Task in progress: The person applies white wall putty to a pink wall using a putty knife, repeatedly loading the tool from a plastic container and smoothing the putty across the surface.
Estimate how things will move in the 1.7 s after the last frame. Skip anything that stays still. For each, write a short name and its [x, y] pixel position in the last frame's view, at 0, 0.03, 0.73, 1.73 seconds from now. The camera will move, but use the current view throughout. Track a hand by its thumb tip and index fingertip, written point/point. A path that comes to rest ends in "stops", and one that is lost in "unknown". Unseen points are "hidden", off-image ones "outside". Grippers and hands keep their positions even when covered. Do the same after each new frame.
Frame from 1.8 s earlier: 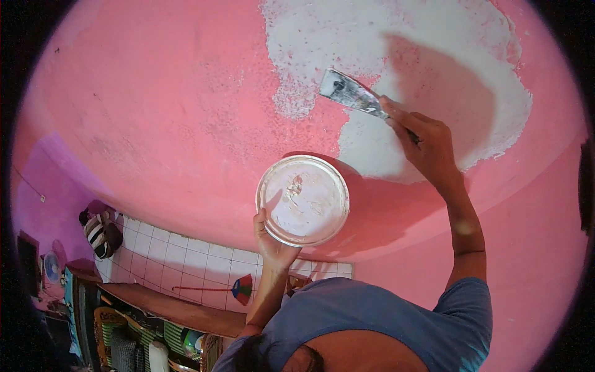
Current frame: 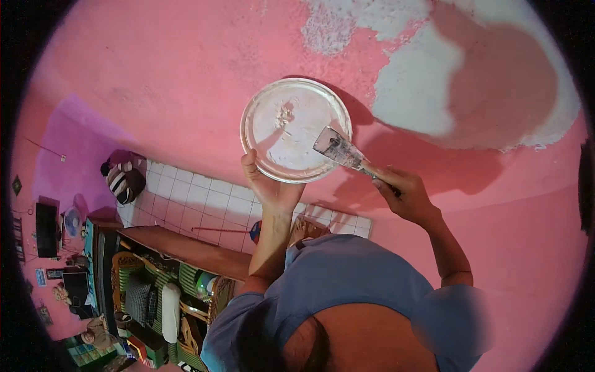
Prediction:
metal putty knife with black handle: [353, 158] [352, 159] [348, 165] [359, 169]
right hand: [375, 184]/[365, 162] [374, 184]/[365, 162] [369, 186]/[357, 166] [390, 186]/[371, 167]

